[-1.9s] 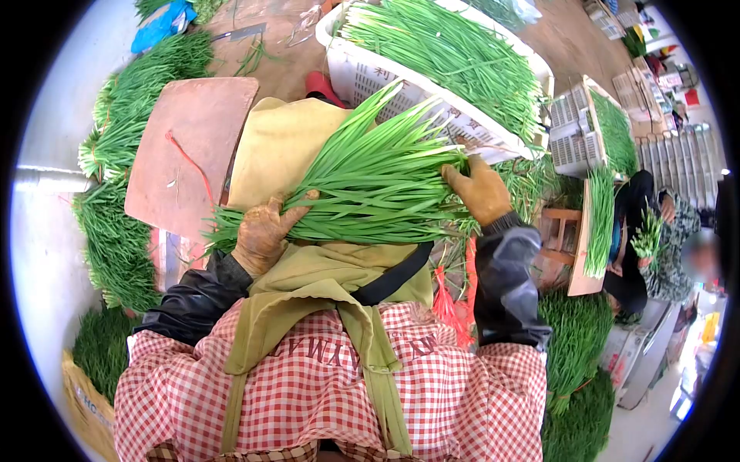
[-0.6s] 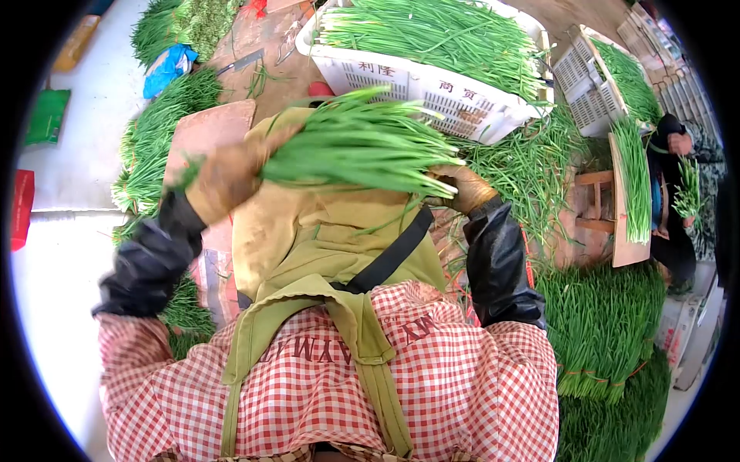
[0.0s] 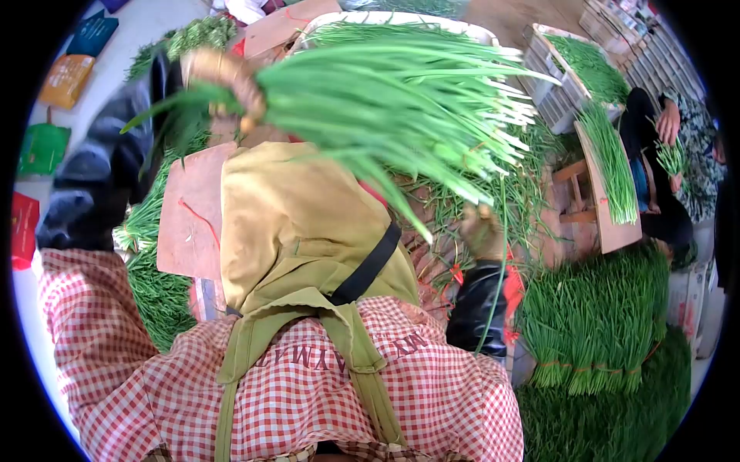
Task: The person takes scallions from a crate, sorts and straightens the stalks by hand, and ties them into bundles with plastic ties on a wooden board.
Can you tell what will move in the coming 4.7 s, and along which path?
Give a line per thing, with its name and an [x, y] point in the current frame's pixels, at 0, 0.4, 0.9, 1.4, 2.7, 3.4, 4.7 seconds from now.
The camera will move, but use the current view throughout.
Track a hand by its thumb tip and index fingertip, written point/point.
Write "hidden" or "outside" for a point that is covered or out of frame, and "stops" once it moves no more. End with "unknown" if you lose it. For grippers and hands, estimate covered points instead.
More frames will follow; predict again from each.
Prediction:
bunch of green scallions: [370, 106] [302, 205] [309, 210] [332, 204] [338, 205] [330, 229] [309, 222]
left hand: [254, 115]/[267, 123] [262, 271]/[272, 269] [291, 282]/[299, 256] [296, 281]/[307, 267] [271, 272]/[279, 229] [204, 171]/[217, 158] [269, 186]/[309, 176]
right hand: [480, 216]/[482, 213] [476, 154]/[459, 156] [347, 154]/[351, 151] [441, 134]/[446, 130] [396, 146]/[394, 128] [423, 107]/[370, 101] [285, 285]/[292, 281]

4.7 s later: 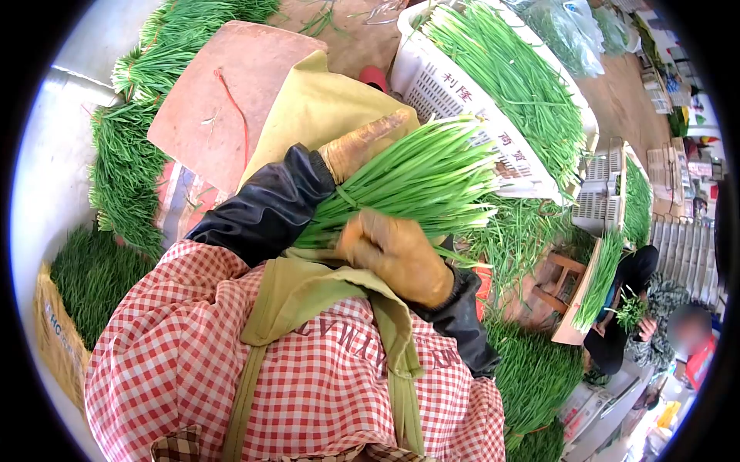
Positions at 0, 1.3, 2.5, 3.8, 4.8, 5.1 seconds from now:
bunch of green scallions: [405, 185] [392, 195] [403, 196] [589, 231] [489, 238] [517, 246]
left hand: [392, 128]/[429, 144] [395, 137]/[408, 151] [402, 143]/[418, 145] [662, 248]/[664, 221] [527, 219]/[526, 228] [562, 207]/[565, 209]
right hand: [367, 238]/[373, 237] [470, 170]/[476, 157] [554, 231]/[540, 221] [691, 224]/[672, 176] [543, 193]/[534, 177] [562, 160]/[556, 153]

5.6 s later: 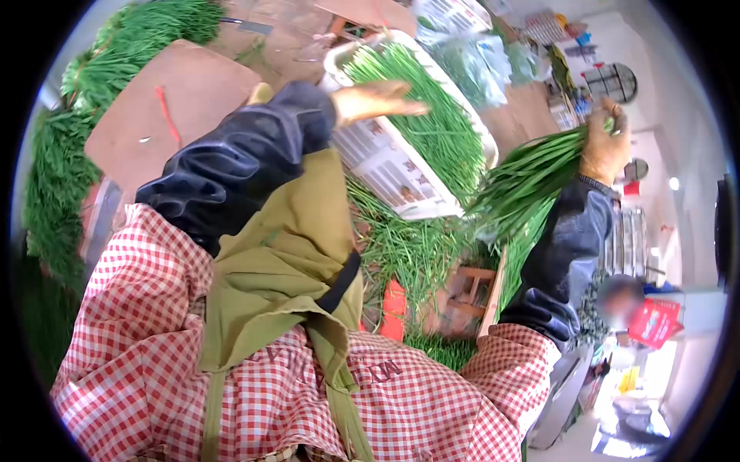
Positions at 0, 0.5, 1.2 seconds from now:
bunch of green scallions: [534, 171] [164, 78] [153, 64]
left hand: [422, 116]/[412, 98] [244, 104]/outside [153, 61]/[209, 42]
right hand: [597, 112]/[603, 103] outside outside

